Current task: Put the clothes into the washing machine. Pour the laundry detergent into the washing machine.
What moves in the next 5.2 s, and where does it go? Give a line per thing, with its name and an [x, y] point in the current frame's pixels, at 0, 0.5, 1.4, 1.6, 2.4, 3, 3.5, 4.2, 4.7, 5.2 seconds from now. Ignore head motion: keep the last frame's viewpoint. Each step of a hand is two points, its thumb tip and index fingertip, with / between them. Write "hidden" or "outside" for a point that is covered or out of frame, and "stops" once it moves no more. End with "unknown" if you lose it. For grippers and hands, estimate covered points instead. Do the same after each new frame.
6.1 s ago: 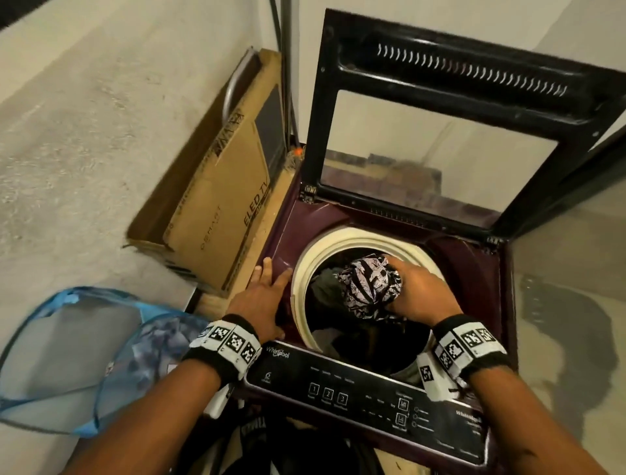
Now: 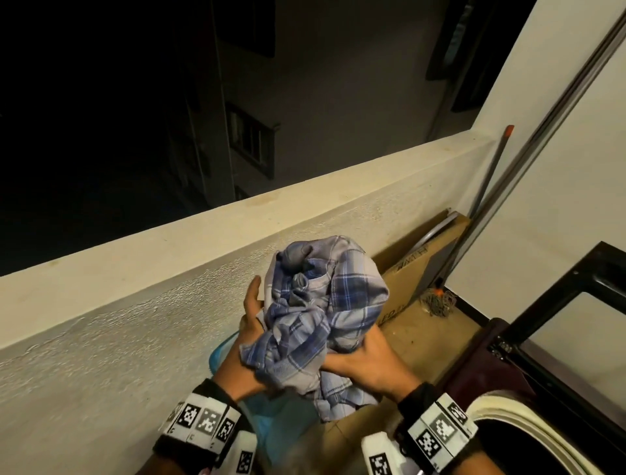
blue plaid shirt: [315, 315] [474, 351] outside outside outside stops
left hand: [289, 375]/[265, 326] [356, 371]/[354, 305] outside/[529, 438] outside/[539, 438] outside outside/[337, 458] outside outside outside outside
right hand: [310, 354]/[315, 307] [483, 403]/[483, 372] outside outside outside [439, 464]/[432, 451] outside outside outside outside

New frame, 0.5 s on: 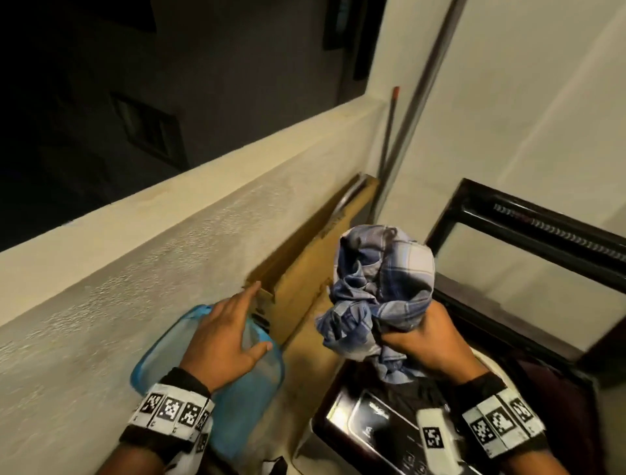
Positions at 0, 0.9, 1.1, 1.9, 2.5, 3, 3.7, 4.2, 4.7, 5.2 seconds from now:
blue plaid shirt: [379, 294] [480, 383] [462, 393] [454, 427] stops
left hand: [273, 343]/[260, 282] [430, 387]/[431, 352] [441, 382]/[439, 350] [469, 402]/[459, 371] [279, 455]/[272, 429] outside outside outside outside outside
right hand: [381, 336]/[380, 310] [495, 406]/[508, 379] [494, 393]/[505, 367] [525, 407]/[517, 397] [362, 399]/[356, 391] outside outside outside outside [160, 433]/[143, 442]

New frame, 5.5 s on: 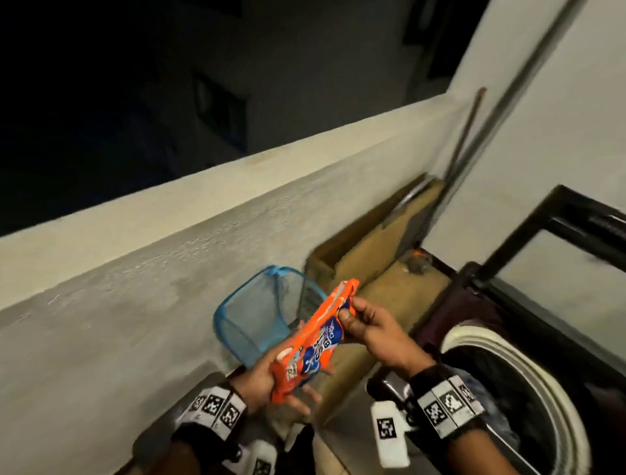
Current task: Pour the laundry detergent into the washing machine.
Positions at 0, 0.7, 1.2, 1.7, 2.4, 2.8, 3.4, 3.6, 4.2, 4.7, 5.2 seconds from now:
orange detergent packet: [315, 342] [555, 369] [583, 375] [581, 359] [585, 335] [592, 346] [573, 329] [567, 332] [561, 344] [546, 345] [541, 355]
pink plastic spoon: hidden [580, 422] [581, 422] [582, 421] [576, 402] [572, 391] [604, 383] [591, 375] [609, 377] [616, 401] outside
left hand: [317, 353]/[330, 351] [527, 326]/[553, 354] [547, 319]/[593, 369] [538, 324]/[564, 347] [521, 302]/[555, 320] [536, 295]/[609, 327] [524, 293]/[556, 318] [510, 291]/[564, 315] [536, 297]/[551, 314] [525, 311]/[536, 323] [523, 322]/[527, 336]
right hand: [337, 313]/[330, 312] [584, 355]/[573, 338] [596, 371]/[597, 366] outside/[609, 337] outside [613, 377]/[620, 316] outside/[623, 357] outside/[616, 363] outside outside outside

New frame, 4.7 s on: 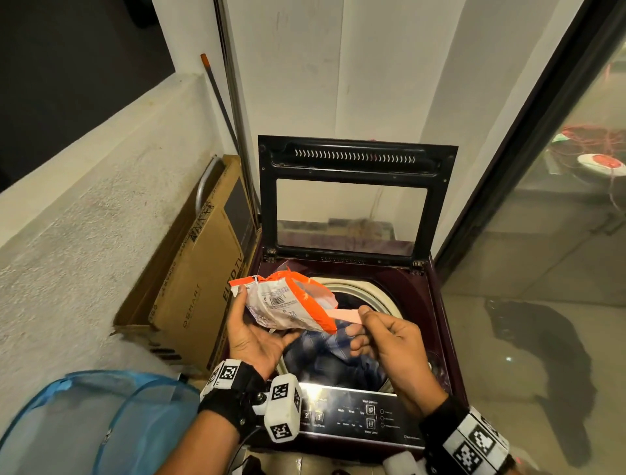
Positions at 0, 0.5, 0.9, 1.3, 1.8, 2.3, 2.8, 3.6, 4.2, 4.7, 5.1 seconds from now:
orange detergent packet: [286, 302] [297, 307] [313, 308] [326, 317] [333, 326] [332, 329] [331, 332] [324, 332] [325, 337] [326, 337] [329, 334]
pink plastic spoon: [342, 314] [365, 315] [398, 326] [436, 340] [478, 384] [473, 388] [461, 389] [452, 384] [451, 388] [439, 363] [397, 360]
left hand: [248, 288]/[275, 285] [262, 293]/[285, 294] [284, 294]/[305, 299] [298, 301]/[317, 307] [309, 307]/[324, 318] [308, 309]/[322, 319] [305, 313]/[320, 320] [298, 312]/[315, 319] [299, 317]/[315, 324] [300, 318]/[318, 326] [300, 313]/[322, 321]
right hand: [363, 308]/[349, 330] [407, 316]/[391, 331] [451, 331]/[434, 352] [493, 359]/[475, 373] [531, 412]/[512, 414] [513, 415]/[494, 417] [477, 416]/[467, 405] [462, 418]/[450, 401] [463, 426]/[452, 406] [475, 406]/[463, 387] [429, 371]/[414, 366]

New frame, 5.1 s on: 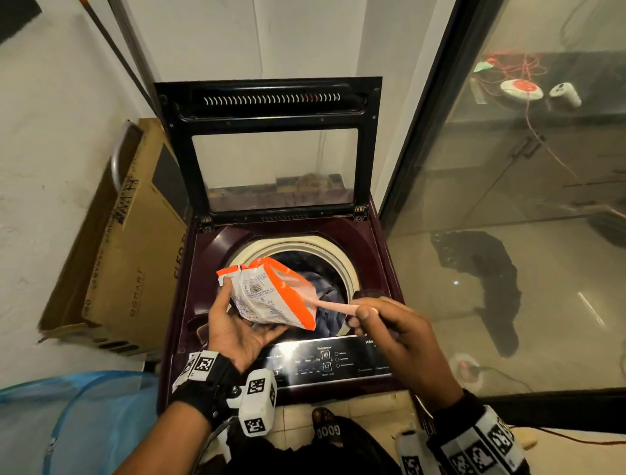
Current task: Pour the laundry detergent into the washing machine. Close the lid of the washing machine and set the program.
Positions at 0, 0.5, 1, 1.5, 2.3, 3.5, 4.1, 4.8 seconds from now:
orange detergent packet: [271, 294] [269, 290] [274, 295] [282, 302] [256, 307] outside outside outside
pink plastic spoon: [333, 306] [309, 325] [321, 300] [335, 271] hidden hidden hidden hidden
left hand: [234, 279]/[263, 283] [237, 283]/[278, 288] [263, 329]/[233, 269] [265, 319]/[262, 296] [237, 328]/[235, 308] outside outside outside
right hand: [363, 309]/[349, 308] [274, 344]/[292, 264] [303, 288]/[297, 286] [300, 316]/[342, 232] [289, 308]/[280, 299] outside outside outside

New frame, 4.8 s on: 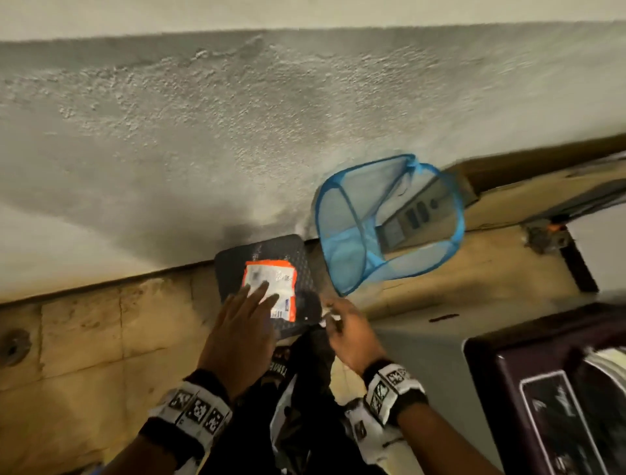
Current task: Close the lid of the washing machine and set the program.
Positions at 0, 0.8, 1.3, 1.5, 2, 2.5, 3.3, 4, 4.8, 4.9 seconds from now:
left hand: [273, 333]/[277, 299] [545, 412]/[592, 383] outside outside outside outside outside outside [533, 437]/[596, 384] [534, 436]/[596, 385]
right hand: [331, 321]/[322, 302] outside outside outside outside outside outside outside outside outside

